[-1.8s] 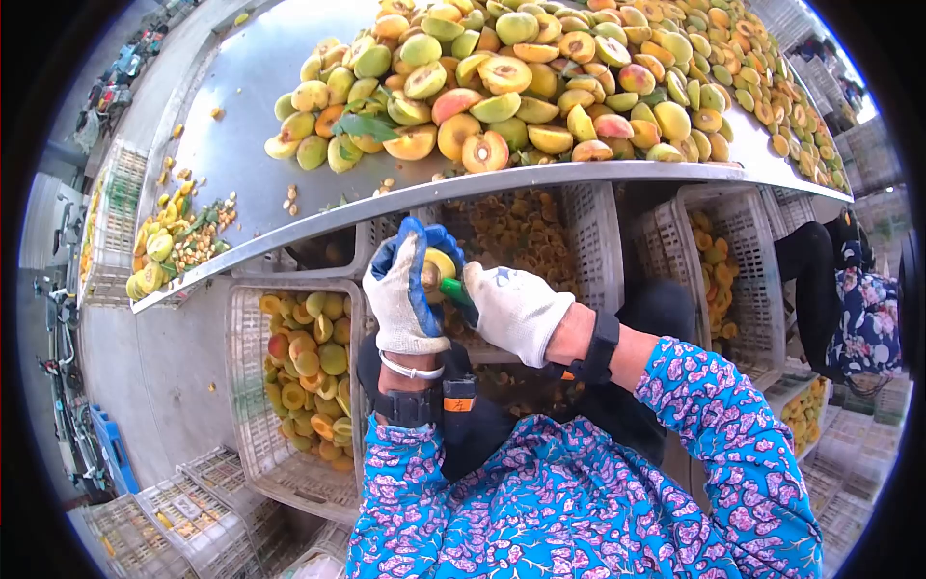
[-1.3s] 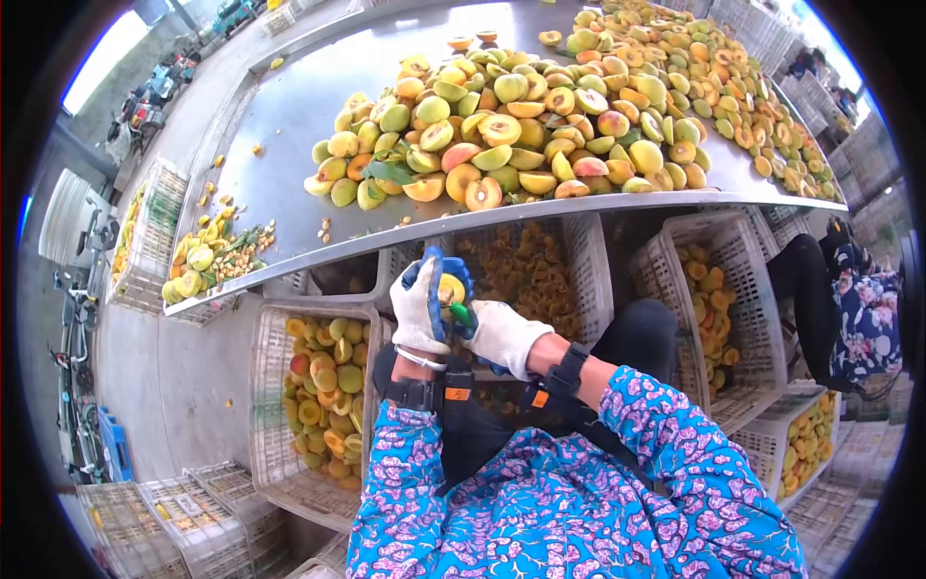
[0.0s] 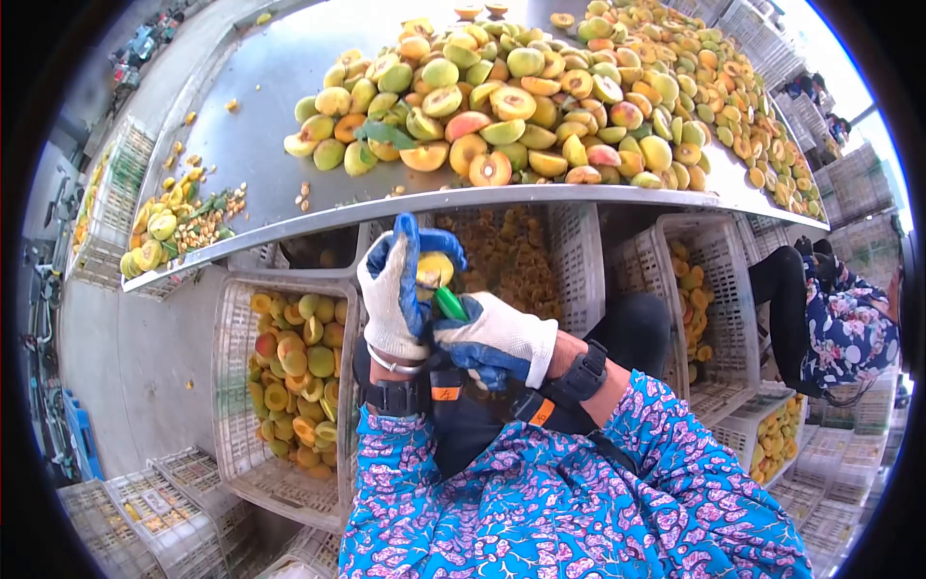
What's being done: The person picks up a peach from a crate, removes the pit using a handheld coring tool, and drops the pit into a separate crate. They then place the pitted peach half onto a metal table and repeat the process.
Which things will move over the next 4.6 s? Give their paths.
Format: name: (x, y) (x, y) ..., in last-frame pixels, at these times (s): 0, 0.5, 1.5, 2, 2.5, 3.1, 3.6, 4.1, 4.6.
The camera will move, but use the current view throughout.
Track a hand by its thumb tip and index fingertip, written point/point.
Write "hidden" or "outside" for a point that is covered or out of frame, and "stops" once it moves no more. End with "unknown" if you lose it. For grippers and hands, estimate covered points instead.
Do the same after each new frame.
green-handled coring tool: (450, 304) (483, 339) (451, 307) (418, 299) (432, 285) (438, 265) (452, 272) (453, 300) (512, 287)
small yellow-green peach half: (434, 271) (467, 308) (439, 274) (410, 273) (423, 258) (357, 260) (139, 227) hidden hidden
left hand: (413, 235)/(444, 241) (462, 258)/(474, 279) (419, 225)/(445, 248) (388, 227)/(411, 244) (402, 211)/(422, 226) (313, 238)/(340, 225) (129, 226)/(126, 224) (198, 152)/(191, 153) (296, 153)/(288, 151)
right hand: (429, 335)/(443, 344) (470, 367)/(474, 378) (437, 337)/(444, 343) (412, 332)/(416, 340) (419, 311)/(423, 320) (424, 299)/(435, 281) (439, 296)/(448, 288) (447, 317)/(460, 305) (503, 308)/(514, 295)

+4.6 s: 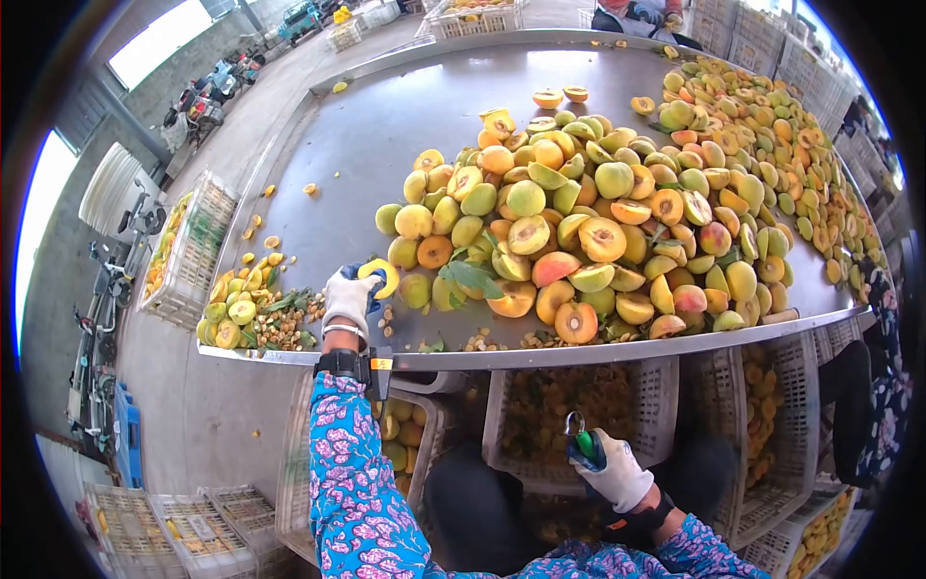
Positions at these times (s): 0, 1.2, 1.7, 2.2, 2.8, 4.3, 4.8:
green-handled coring tool: (583, 440) (505, 454) (525, 477) (586, 457) (589, 460) (512, 452) (519, 461)
yellow peach half: (379, 278) (481, 444) (516, 455) (520, 430) hidden hidden hidden
green-skinned peach half: (415, 289) (415, 289) (415, 289) (415, 289) (415, 289) (492, 442) (507, 445)
left hand: (378, 274)/(370, 268) (437, 413)/(482, 407) (506, 416)/(530, 430) (489, 386)/(532, 397) (333, 411)/(323, 399) (455, 414)/(505, 412) (487, 403)/(525, 420)
right hand: (572, 460)/(584, 446) (504, 477)/(522, 459) (520, 497)/(513, 513) (577, 477)/(569, 493) (580, 476)/(589, 468) (511, 474)/(524, 457) (505, 490)/(508, 471)

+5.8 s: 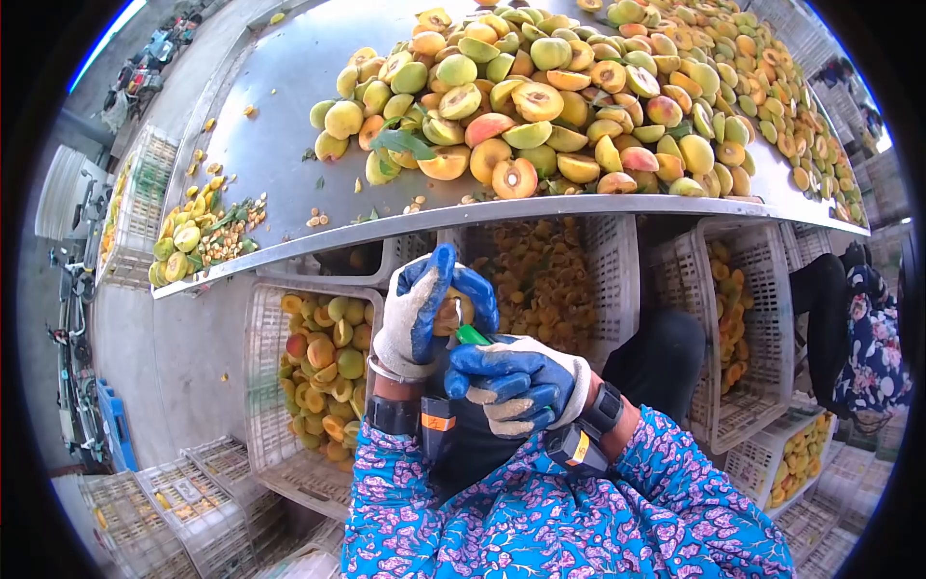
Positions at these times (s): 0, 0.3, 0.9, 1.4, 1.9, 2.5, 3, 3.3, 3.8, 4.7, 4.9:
green-handled coring tool: (469, 334) (473, 310) (533, 338) (548, 324) (548, 330) (575, 317) (566, 316) (596, 238) (500, 288) (481, 328) (493, 330)
green-skinned peach half: (453, 311) (460, 288) (451, 282) hidden hidden hidden hidden hidden hidden hidden hidden
pale yellow peach half: hidden hidden hidden hidden hidden hidden (404, 143) (456, 221) (449, 280) (472, 306) (480, 309)
left hand: (446, 256)/(469, 287) (448, 230)/(473, 255) (438, 228)/(472, 251) (294, 298)/(287, 295) (397, 128)/(384, 115) (420, 141)/(403, 124) (418, 157)/(396, 131) (471, 231)/(454, 192) (399, 259)/(448, 230) (467, 267)/(489, 276) (461, 255)/(497, 275)
right hand: (472, 349)/(460, 386) (480, 324)/(464, 354) (534, 342)/(523, 377) (547, 339)/(555, 336) (545, 341)/(557, 335) (566, 328)/(580, 324) (558, 328)/(569, 322) (572, 261)/(569, 257) (483, 311)/(483, 300) (477, 356)/(486, 342) (480, 363)/(484, 363)

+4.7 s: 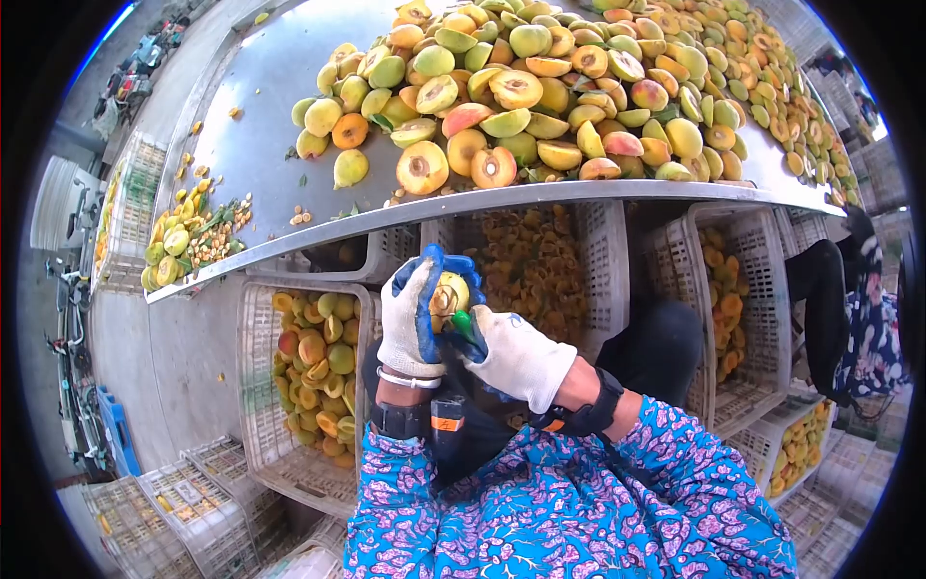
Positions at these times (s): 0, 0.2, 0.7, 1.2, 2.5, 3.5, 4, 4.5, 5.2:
green-handled coring tool: (460, 320) (471, 322) (469, 316) (481, 326) (531, 333) (441, 301) (436, 318) (458, 326) (463, 336)
yellow-green peach half: (350, 168) (350, 168) (350, 168) (350, 168) (350, 168) (396, 277) (411, 294) (443, 303) (450, 309)
left hand: (441, 259)/(466, 268) (434, 248)/(472, 266) (430, 245)/(467, 259) (439, 252)/(484, 267) (289, 269)/(275, 259) (343, 243)/(390, 223) (365, 250)/(424, 260) (426, 243)/(463, 277) (444, 249)/(474, 284)
right hand: (457, 349)/(466, 334) (458, 356)/(464, 356) (455, 346)/(454, 357) (476, 350)/(472, 365) (528, 349)/(541, 341) (433, 332)/(457, 313) (427, 346)/(442, 329) (457, 347)/(446, 373) (459, 354)/(453, 379)

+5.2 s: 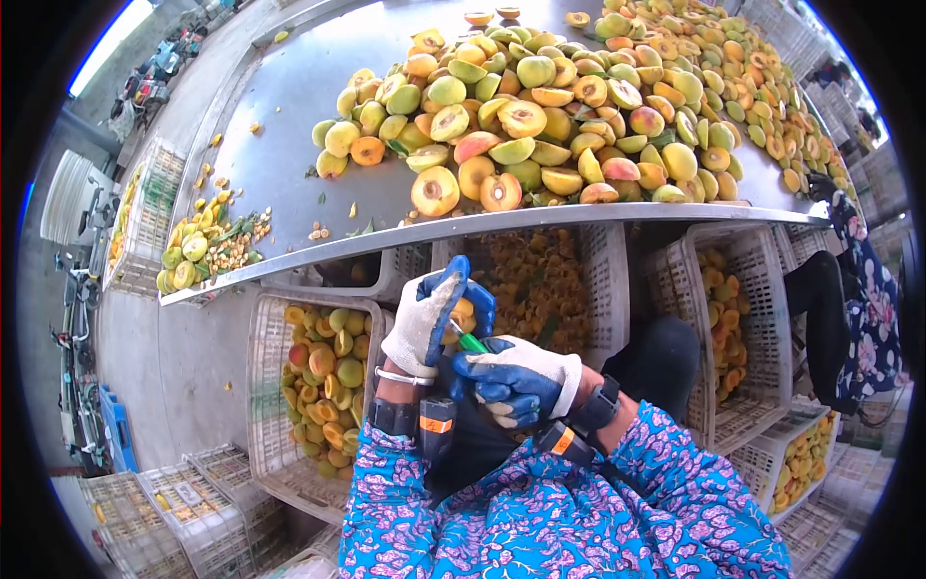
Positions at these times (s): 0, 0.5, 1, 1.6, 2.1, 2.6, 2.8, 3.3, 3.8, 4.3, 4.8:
green-handled coring tool: (470, 343) (473, 346) (543, 354) (543, 350) (564, 279) (465, 300) (464, 325) (470, 335) (475, 341) (478, 355) (475, 347)
yellow-green peach half: (459, 318) (460, 324) (404, 311) hidden hidden hidden hidden hidden hidden hidden hidden
large orange-yellow peach half: (435, 191) (435, 191) (435, 191) (444, 187) (437, 218) (425, 301) (433, 310) (448, 312) (464, 318) (466, 335) (469, 323)
left hand: (455, 263)/(482, 296) (477, 276)/(487, 305) (369, 264)/(398, 268) (455, 188)/(425, 171) (425, 200)/(426, 195) (383, 268)/(431, 255) (384, 272)/(433, 264) (414, 275)/(452, 274) (455, 276)/(471, 285) (467, 294)/(483, 304) (456, 281)/(490, 286)
right hand: (467, 359)/(460, 383) (476, 360)/(468, 393) (537, 367)/(545, 365) (539, 363)/(551, 362) (545, 300)/(543, 301) (447, 326)/(465, 310) (454, 351)/(479, 328) (462, 362)/(484, 341) (463, 363)/(469, 376) (471, 368)/(472, 399) (480, 347)/(470, 382)

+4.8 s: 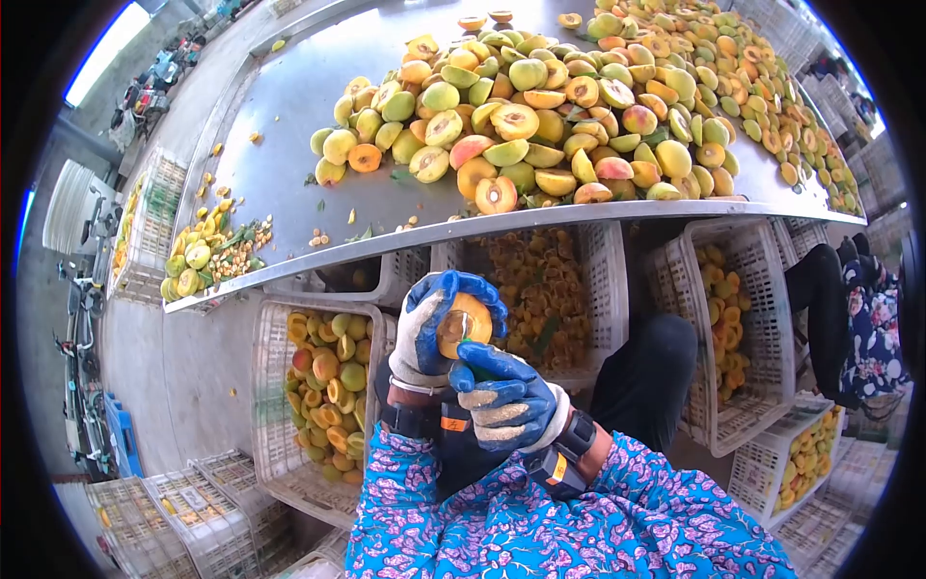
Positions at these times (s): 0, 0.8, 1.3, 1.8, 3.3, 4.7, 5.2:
green-handled coring tool: (469, 347) (531, 344) (540, 354) (540, 347) (444, 332) (462, 342) (464, 348)
large orange-yellow peach half: (463, 324) (429, 311) hidden hidden hidden hidden hidden
orange peach half: (496, 195) (496, 195) (496, 195) (501, 194) (422, 313) (444, 326) (449, 329)
left hand: (449, 282)/(483, 287) (382, 270)/(422, 270) (445, 214)/(428, 197) (506, 203)/(491, 184) (389, 282)/(423, 281) (440, 271)/(461, 298) (442, 275)/(467, 306)
right hand: (474, 348)/(464, 381) (528, 354)/(533, 361) (535, 365)/(547, 365) (535, 360)/(546, 360) (442, 355)/(460, 340) (461, 361)/(454, 389) (464, 367)/(456, 396)

